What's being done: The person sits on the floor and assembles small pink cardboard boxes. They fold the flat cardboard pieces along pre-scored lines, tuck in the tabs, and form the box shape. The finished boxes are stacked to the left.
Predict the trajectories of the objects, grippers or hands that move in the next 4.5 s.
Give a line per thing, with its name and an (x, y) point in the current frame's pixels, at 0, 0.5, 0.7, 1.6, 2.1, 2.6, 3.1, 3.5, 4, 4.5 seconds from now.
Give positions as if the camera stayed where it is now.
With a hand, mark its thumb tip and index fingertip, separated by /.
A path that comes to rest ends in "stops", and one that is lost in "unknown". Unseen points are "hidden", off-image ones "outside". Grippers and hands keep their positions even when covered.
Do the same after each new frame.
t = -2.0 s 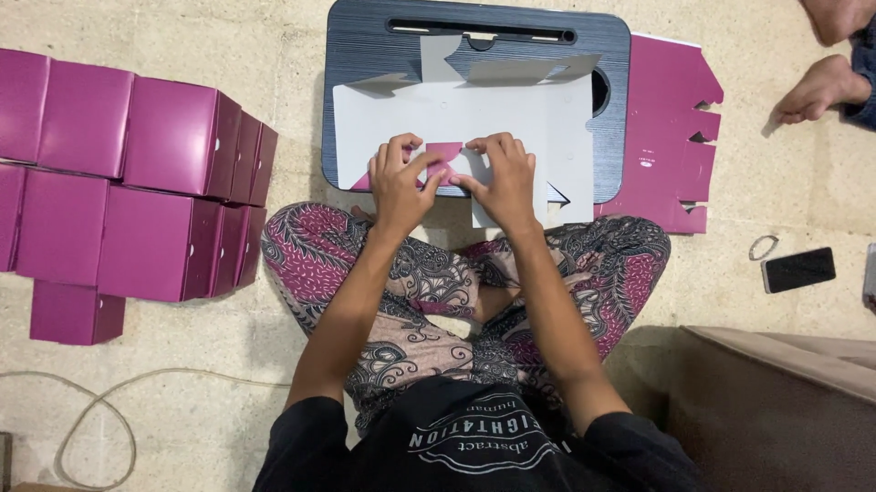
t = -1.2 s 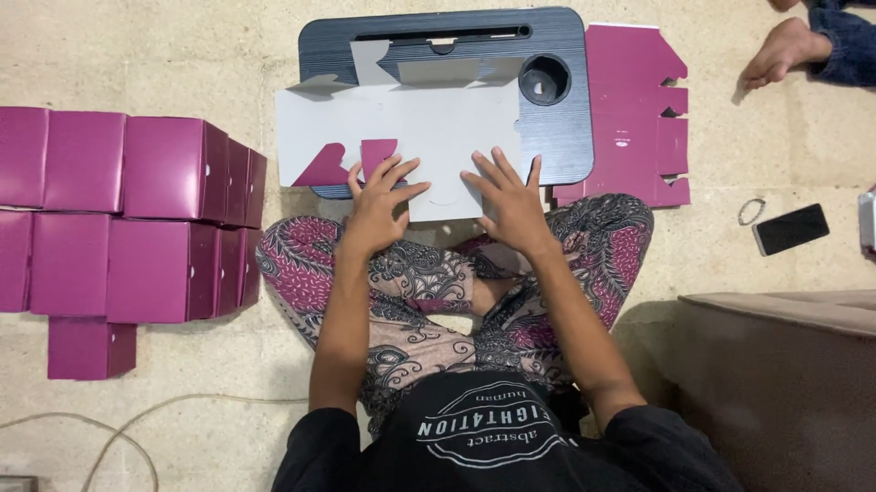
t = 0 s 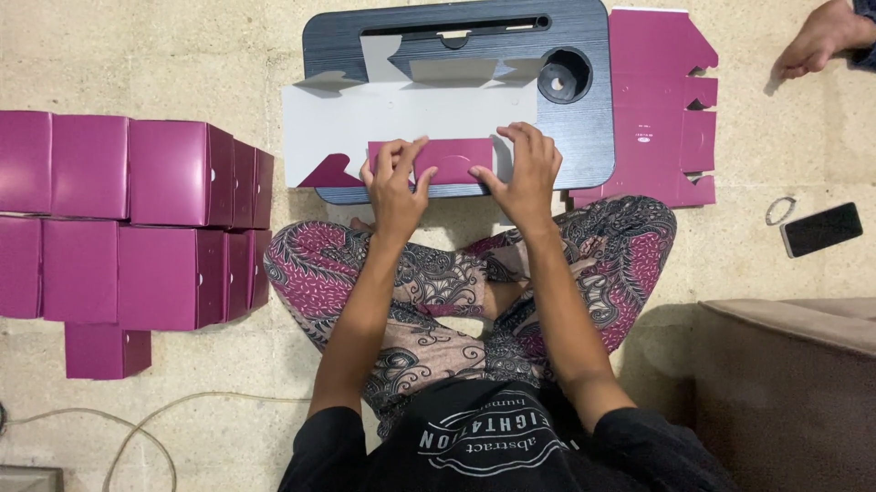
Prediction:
pink cardboard box: (413, 120) (401, 122) (402, 121) (418, 96) (407, 101) (412, 110) (423, 177) (458, 245) (466, 286) (471, 295)
left hand: (434, 166)/(422, 138) (414, 171)/(427, 164) (424, 184)/(437, 175) (497, 166)/(487, 169) (498, 160)/(486, 146) (435, 145)/(403, 109) (450, 187)/(417, 124) (477, 236)/(450, 185) (432, 311)/(385, 267) (439, 310)/(397, 270)
right hand: (474, 169)/(500, 132) (488, 224)/(494, 164) (518, 235)/(504, 188) (507, 163)/(522, 176) (504, 153)/(529, 156) (508, 163)/(523, 172) (504, 193)/(519, 199) (521, 235)/(529, 245) (527, 278)/(534, 281) (537, 278)/(547, 271)

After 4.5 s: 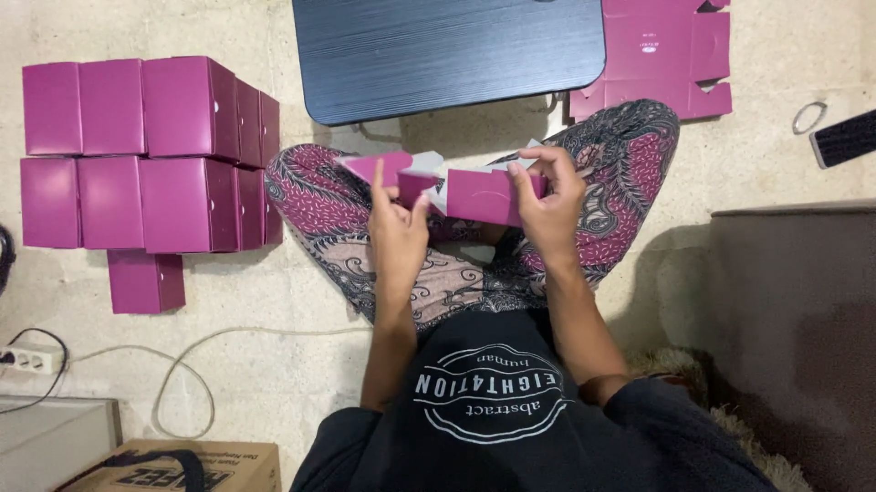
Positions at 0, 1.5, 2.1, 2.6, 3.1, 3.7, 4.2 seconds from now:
pink cardboard box: (449, 186) (510, 42) (423, 53) (409, 47) (391, 29) (405, 33) (405, 36)
left hand: (421, 205)/(377, 167) (465, 181)/(421, 99) (366, 105)/(363, 71) (451, 118)/(453, 85) (364, 108)/(359, 98) (408, 97)/(395, 76) (401, 96)/(397, 76)
right hand: (514, 163)/(522, 153) (403, 120)/(400, 107) (450, 115)/(450, 89) (465, 111)/(447, 92) (438, 78)/(432, 73) (424, 93)/(409, 78) (442, 90)/(418, 67)

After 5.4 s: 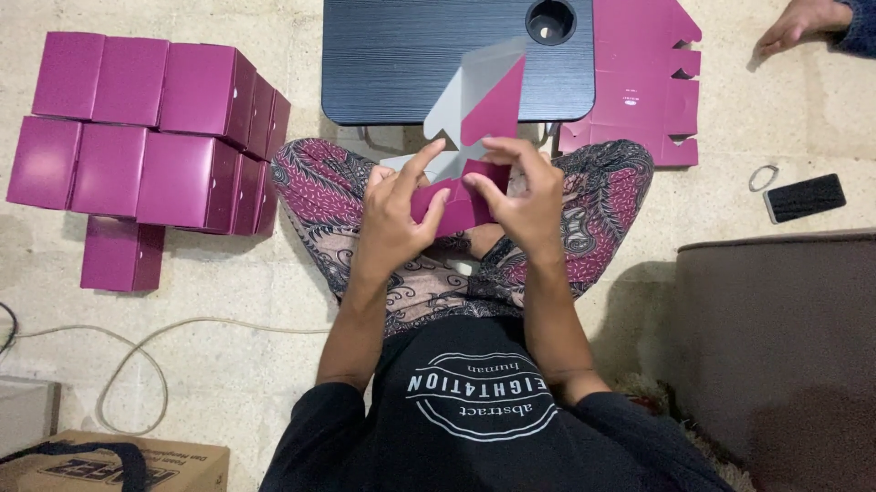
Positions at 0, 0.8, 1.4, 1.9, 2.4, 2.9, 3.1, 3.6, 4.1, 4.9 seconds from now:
pink cardboard box: (465, 150) (439, 131) (433, 56) (456, 81) (473, 256) (470, 273) (469, 271) (477, 277) (467, 285) (467, 287)
left hand: (444, 194)/(440, 143) (439, 170)/(436, 159) (483, 114)/(481, 112) (445, 113)/(428, 86) (416, 178)/(421, 172) (427, 199)/(438, 176) (427, 202)/(438, 184) (435, 209)/(445, 199) (447, 216)/(432, 194) (443, 224)/(433, 203)
right hand: (464, 176)/(480, 141) (489, 175)/(498, 146) (498, 141)/(522, 111) (497, 61)/(494, 57) (512, 177)/(507, 183) (513, 195)/(500, 148) (503, 196)/(489, 176) (508, 203)/(495, 194) (503, 219)/(493, 212) (489, 222)/(484, 198)

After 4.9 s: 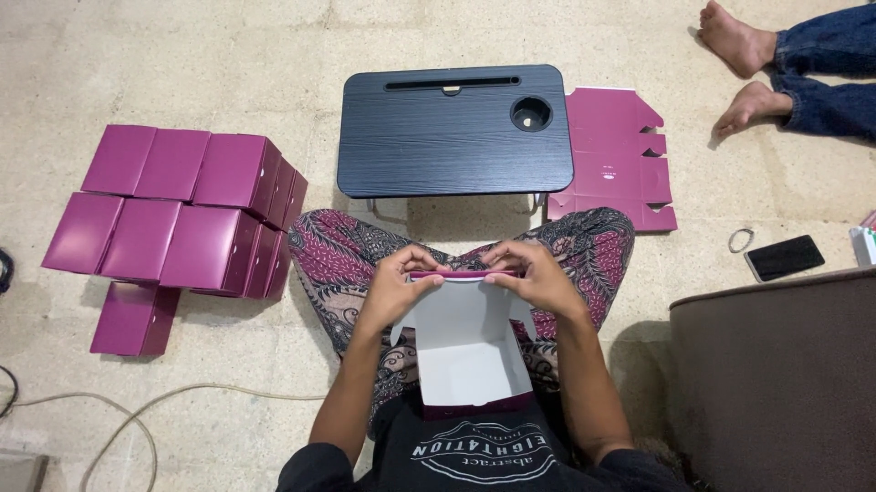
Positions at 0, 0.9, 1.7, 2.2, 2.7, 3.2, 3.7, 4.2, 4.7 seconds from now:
pink cardboard box: (468, 342) (456, 252) (448, 116) (445, 120) (443, 133) (450, 137) stops
left hand: (445, 284)/(436, 264) (434, 221)/(402, 177) (405, 107)/(402, 108) (399, 109)/(398, 116) (401, 133)/(392, 128) (408, 143)/(401, 139) (411, 149)/(407, 148) (423, 149)/(399, 96) (431, 153)/(432, 141)
right hand: (486, 281)/(481, 259) (504, 214)/(509, 215) (503, 99)/(486, 110) (498, 117)/(505, 137) (498, 128)/(494, 140) (500, 135)/(496, 147) (508, 137)/(508, 147) (505, 166)/(521, 131) (487, 148)/(481, 137)

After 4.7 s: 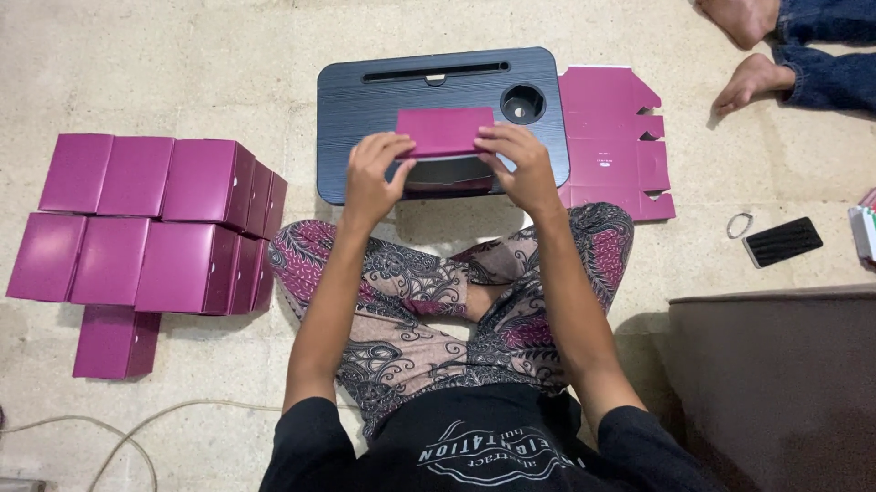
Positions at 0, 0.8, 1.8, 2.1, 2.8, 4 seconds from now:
pink cardboard box: (445, 145) (444, 144) (390, 165) (268, 247) (43, 370) (93, 329)
left hand: (417, 161)/(418, 149) (409, 179)/(418, 171) (357, 209)/(328, 188) (262, 298)/(230, 291) (40, 403)/(38, 416) (102, 346)/(76, 353)
right hand: (478, 156)/(471, 146) (476, 170)/(475, 161) (421, 168)/(423, 138) (284, 232)/(273, 200) (376, 228)/(378, 223) (450, 263)/(441, 261)

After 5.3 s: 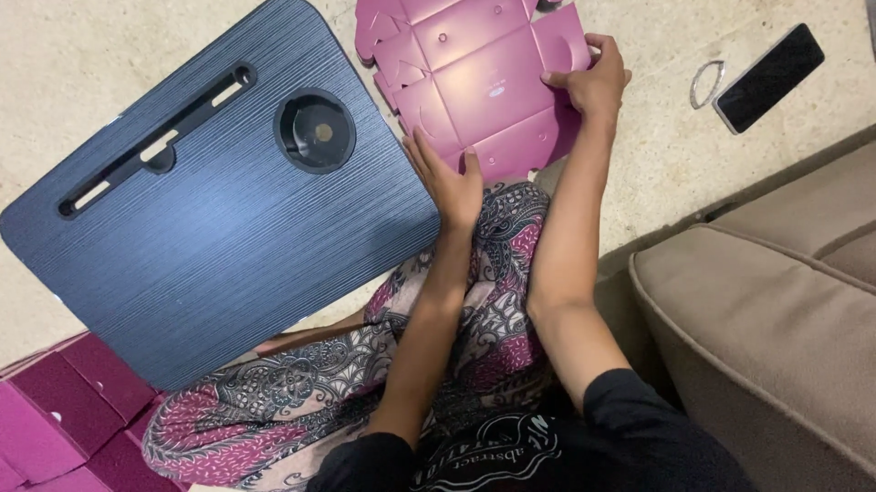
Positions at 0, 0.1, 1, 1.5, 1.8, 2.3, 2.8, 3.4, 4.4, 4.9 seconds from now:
flat pink cardboard box blank: (482, 82) (480, 80) (520, 110) (257, 284) (270, 207) (221, 295) (237, 301) (227, 273) (261, 302) (267, 299)
left hand: (468, 151)/(410, 128) (466, 152)/(410, 129) (522, 199)/(438, 152) (402, 284)/(375, 266) (348, 301)/(339, 286) (315, 400)/(276, 393) (127, 309)/outside (71, 189)/(23, 204) (256, 311)/(210, 261) (258, 306)/(192, 253)
right hand: (547, 78)/(584, 39) (546, 76)/(576, 45) (547, 113)/(559, 135) (304, 427)/(310, 403) (163, 450)/(105, 405) (237, 365)/(217, 314) (209, 363)/(198, 284) (193, 324)/(175, 254) (197, 303)/(185, 252) (207, 336)/(193, 265)

